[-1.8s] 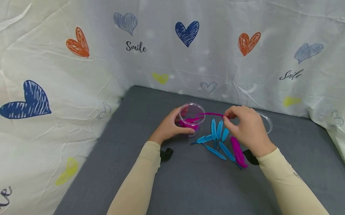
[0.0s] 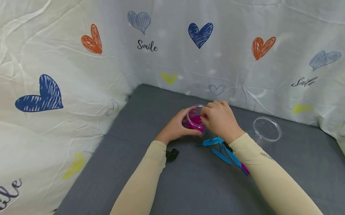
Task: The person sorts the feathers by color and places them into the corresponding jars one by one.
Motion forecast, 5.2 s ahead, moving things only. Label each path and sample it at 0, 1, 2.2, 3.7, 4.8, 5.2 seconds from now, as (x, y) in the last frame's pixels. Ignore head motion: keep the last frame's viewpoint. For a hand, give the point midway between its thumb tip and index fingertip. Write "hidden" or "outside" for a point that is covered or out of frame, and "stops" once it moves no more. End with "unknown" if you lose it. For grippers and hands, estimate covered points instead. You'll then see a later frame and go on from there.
magenta feather: (245, 168) (245, 168) (253, 157) (251, 151) (243, 123) (224, 121)
right hand: (192, 117) (228, 151) (239, 170) (239, 161) (227, 131) (216, 128)

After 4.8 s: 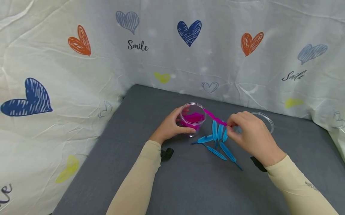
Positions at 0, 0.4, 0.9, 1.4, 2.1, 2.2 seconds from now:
magenta feather: (215, 118) (202, 116) (193, 117) (191, 118) hidden hidden
right hand: (219, 128) (208, 125) (196, 122) (189, 120) (209, 115) (219, 113)

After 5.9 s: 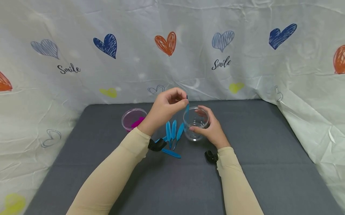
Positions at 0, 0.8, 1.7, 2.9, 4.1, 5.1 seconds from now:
blue feather: (187, 110) (187, 123) hidden (190, 131) stops
blue feather: (163, 139) (163, 139) (163, 139) (163, 139) (157, 141) (147, 138)
left hand: (177, 102) (183, 110) (184, 116) (149, 146) (138, 146) (126, 141)

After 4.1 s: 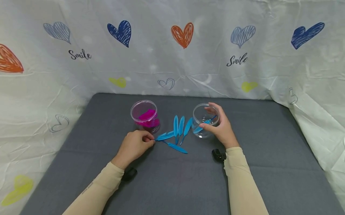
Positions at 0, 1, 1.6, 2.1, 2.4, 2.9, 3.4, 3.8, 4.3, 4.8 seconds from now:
blue feather: (165, 136) (157, 132) (187, 110) (203, 115) (205, 116) (206, 119) (205, 122) stops
left hand: (145, 140) (135, 133) (162, 109) (181, 111) (185, 110) (189, 113) (188, 111) (178, 118) (166, 134) (166, 143)

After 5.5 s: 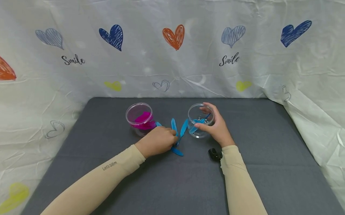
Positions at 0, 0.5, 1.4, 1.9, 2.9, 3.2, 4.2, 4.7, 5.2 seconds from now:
blue feather: (159, 125) (161, 124) (173, 119) (192, 109) (197, 110) (196, 112) (192, 124) stops
left hand: (163, 141) (164, 139) (168, 115) (179, 97) (184, 100) (184, 101) (185, 108) (178, 116) (157, 136)

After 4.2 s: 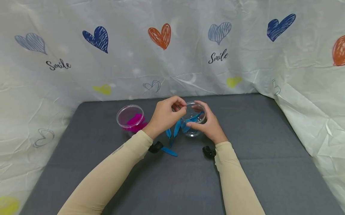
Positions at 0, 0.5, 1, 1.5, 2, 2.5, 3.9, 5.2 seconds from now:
blue feather: (169, 152) (169, 152) (169, 152) (169, 152) (167, 150) (167, 150) (168, 131) (186, 112)
left hand: (176, 108) (169, 116) (149, 137) (146, 143) (144, 147) (142, 149) (142, 137) (160, 112)

